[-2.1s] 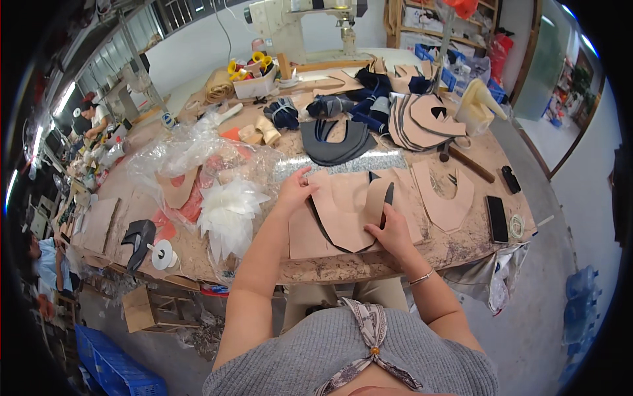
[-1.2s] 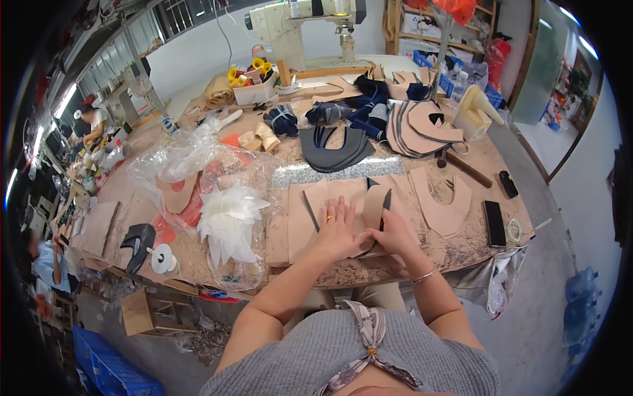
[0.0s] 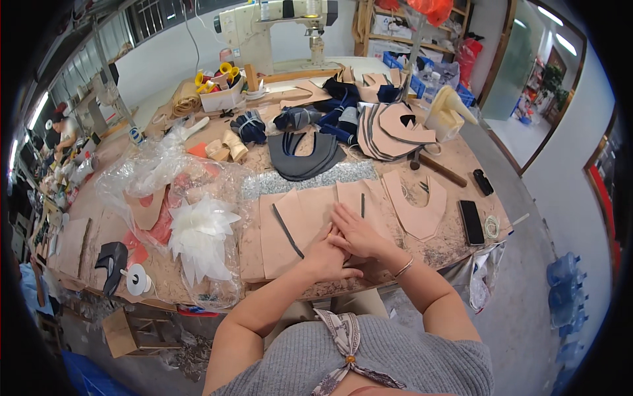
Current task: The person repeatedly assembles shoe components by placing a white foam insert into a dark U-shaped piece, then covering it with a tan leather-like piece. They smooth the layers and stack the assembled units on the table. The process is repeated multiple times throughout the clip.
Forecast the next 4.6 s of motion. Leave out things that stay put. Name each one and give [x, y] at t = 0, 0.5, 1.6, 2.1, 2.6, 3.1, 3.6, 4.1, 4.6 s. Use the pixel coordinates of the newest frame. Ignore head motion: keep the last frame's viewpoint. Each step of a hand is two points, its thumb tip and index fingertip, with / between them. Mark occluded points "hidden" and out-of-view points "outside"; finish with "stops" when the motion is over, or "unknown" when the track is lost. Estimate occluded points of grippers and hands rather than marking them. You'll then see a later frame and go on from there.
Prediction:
tan U-shaped leather piece: [318, 228] [322, 225] [398, 132] [392, 145] stops
dark U-shaped shoe upper: [318, 238] [318, 238] [383, 121] hidden hidden hidden hidden hidden hidden
dark U-shaped shoe upper: [307, 164] [307, 164] [307, 164] [307, 159] [299, 156] [306, 194] [316, 249] stops
clear plastic bag of white inserts: [203, 236] [203, 236] [203, 236] [203, 236] [203, 236] [203, 236] [210, 231] [226, 244] [222, 248]
left hand: [359, 274]/[350, 234] [362, 277]/[353, 234] [324, 239]/[316, 221] [323, 238]/[317, 224] [324, 237]/[318, 224] [313, 239]/[310, 229] [191, 227]/[177, 221] [201, 215]/[197, 212] [220, 230]/[214, 212]
right hand: [331, 230]/[334, 207] [294, 235]/[293, 204] [408, 122]/[402, 110] [286, 178]/[290, 167] [306, 158]/[309, 157] [324, 186]/[322, 181] [283, 269]/[278, 258] [252, 247]/[250, 241] [236, 207]/[235, 196]

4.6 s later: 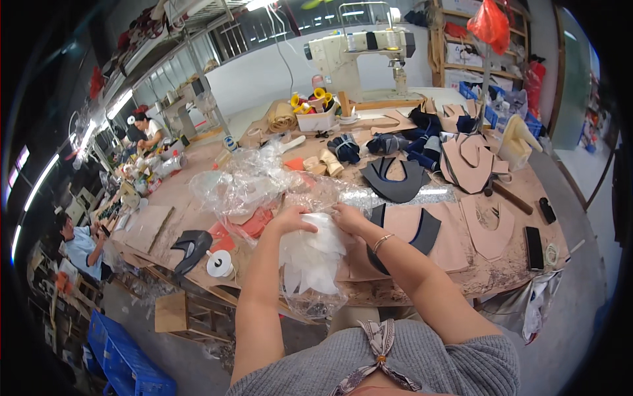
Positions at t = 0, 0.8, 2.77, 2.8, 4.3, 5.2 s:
clear plastic bag of white inserts: [312, 249] [323, 247] [291, 240] stops
left hand: [316, 232]/[311, 216] [326, 205]/[329, 199] [389, 260]/[389, 243] [386, 259]/[386, 243] [410, 294]/[407, 257] [411, 296]/[407, 258]
right hand: [333, 215]/[333, 205] [344, 210]/[342, 205] [419, 257]/[421, 252] [419, 253]/[422, 249] [415, 256]/[418, 244] [471, 244]/[479, 227]

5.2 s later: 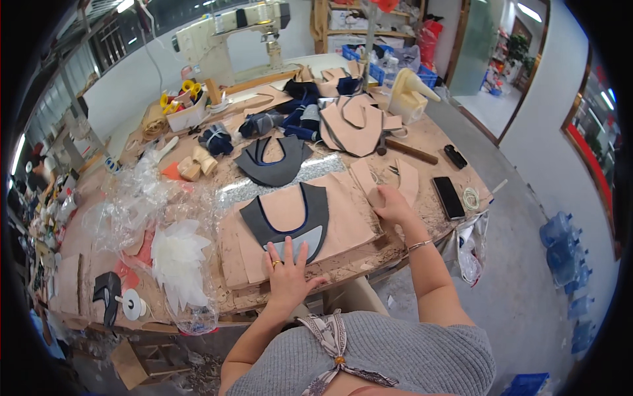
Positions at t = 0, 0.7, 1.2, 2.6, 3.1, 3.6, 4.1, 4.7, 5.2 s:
tan U-shaped leather piece: [394, 200] [408, 169] [289, 240] [292, 242] [290, 239] [291, 240] [291, 237] [286, 230] [287, 230]
left hand: [323, 280]/[304, 244] [321, 275]/[298, 245] [281, 239]/[287, 228] [281, 248]/[264, 225] [258, 210]/[247, 192] [262, 212]/[244, 189] [306, 232]/[279, 202] [337, 262]/[314, 224] [341, 260]/[321, 221]
right hand: [373, 208]/[379, 188] [418, 154]/[418, 153] [321, 266]/[318, 255] [315, 236]/[320, 220] [314, 238]/[320, 217] [314, 237]/[319, 219] [313, 237]/[320, 224] [319, 194]/[326, 197] [321, 197]/[326, 191]

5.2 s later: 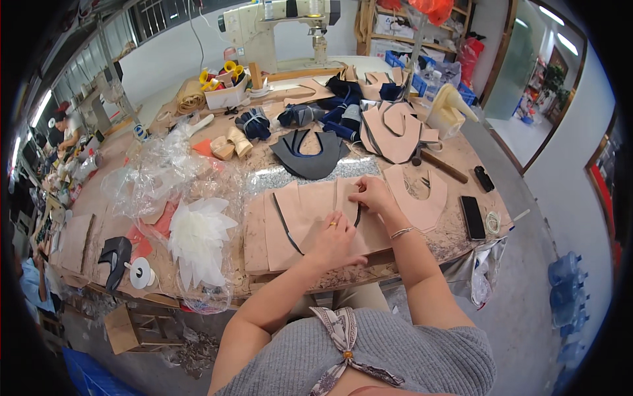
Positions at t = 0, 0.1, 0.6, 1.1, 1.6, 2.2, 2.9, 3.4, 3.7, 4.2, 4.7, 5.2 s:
dark U-shaped shoe upper: [316, 235] [316, 235] [316, 235] [316, 235] [316, 235] [316, 235] [316, 235] [342, 244] [337, 205] hidden hidden hidden
tan U-shaped leather piece: [315, 224] [317, 223] [314, 222] [319, 221] [318, 220] [315, 224] [321, 220] [340, 230] [340, 218] [394, 132] stops
dark U-shaped shoe upper: [311, 163] [311, 163] [311, 163] [311, 163] [311, 163] [311, 163] [311, 163] [311, 163] [311, 163] [311, 163] [307, 119] [337, 225]
left hand: [362, 262]/[349, 220] [366, 262]/[351, 218] [366, 255]/[351, 213] [364, 236]/[353, 208] [365, 237]/[352, 208] [365, 263]/[348, 222] [361, 273]/[352, 235] [280, 240]/[285, 236] [289, 237]/[293, 234] [296, 243]/[295, 248] [299, 242]/[298, 245] [262, 228]/[254, 218]
right hand: [351, 197]/[357, 192] [353, 196]/[358, 183] [345, 192]/[347, 177] [350, 188]/[347, 186] [346, 182]/[350, 175] [327, 191]/[340, 171] [265, 205]/[274, 179] [321, 278]/[309, 249] [373, 199]/[363, 192] [345, 152]/[348, 134] [322, 137]/[326, 132] [334, 249]/[333, 235]

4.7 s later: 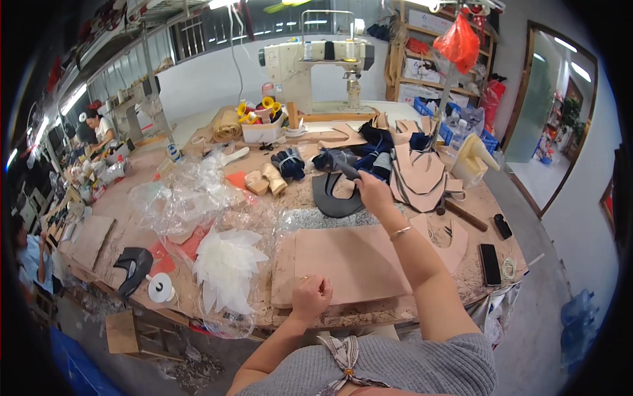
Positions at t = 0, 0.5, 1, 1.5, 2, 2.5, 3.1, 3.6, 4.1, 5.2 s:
clear plastic bag of white inserts: [228, 267] [228, 267] [235, 264] [261, 259] [273, 266] [261, 266] [262, 274] [267, 266] [231, 249] [234, 254]
dark U-shaped shoe upper: [343, 166] [364, 268] stops
white crescent foam insert: hidden hidden hidden hidden hidden hidden hidden hidden [291, 315] [360, 300]
left hand: [326, 281]/[325, 284] [293, 265]/[286, 254] [222, 234]/[208, 225] [261, 223]/[258, 215] [276, 234]/[277, 226] [270, 225]/[268, 218] [271, 230]/[269, 222] [262, 225]/[259, 218] [202, 221]/[196, 213] [357, 293]/[353, 285]
right hand: [355, 183]/[359, 179] [359, 290]/[359, 277] [339, 294]/[336, 284] [285, 243]/[287, 236] [289, 247]/[291, 243] [279, 255]/[280, 250] [279, 267]/[278, 264] [282, 276]/[280, 273] [324, 307]/[319, 305] [376, 281]/[376, 276]

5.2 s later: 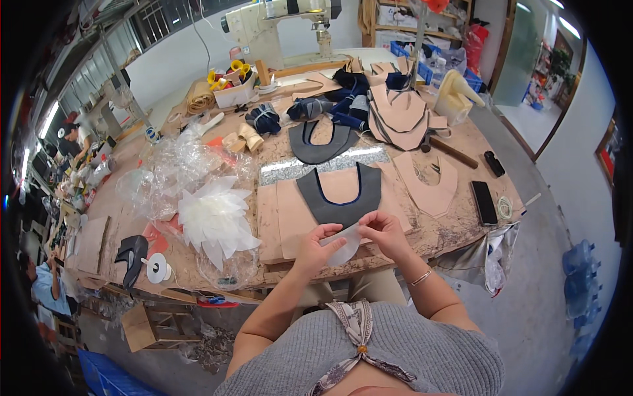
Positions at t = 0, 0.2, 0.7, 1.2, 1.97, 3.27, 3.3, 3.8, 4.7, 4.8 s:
white crescent foam insert: [341, 245] [344, 226] [348, 216] [347, 213] [353, 226] stops
tan U-shaped leather piece: [432, 195] [432, 195] [432, 195] [432, 195] [432, 195] [431, 193] [432, 192] [433, 182] [352, 195] [345, 204]
left hand: [344, 239]/[340, 232] [330, 228]/[328, 220] [335, 221]/[327, 208] [306, 211]/[299, 200] [365, 260]/[345, 216] [364, 251]/[353, 223] [364, 251]/[354, 224] [361, 250]/[353, 225] [334, 200]/[330, 182] [326, 205]/[319, 192]
right hand: [362, 225]/[361, 219] [364, 211]/[368, 202] [367, 208]/[371, 198] [365, 209]/[369, 202] [388, 202]/[390, 191] [418, 192]/[423, 184] [419, 191]/[424, 184] [439, 167]/[440, 165] [367, 194]/[363, 190] [361, 205]/[362, 197]

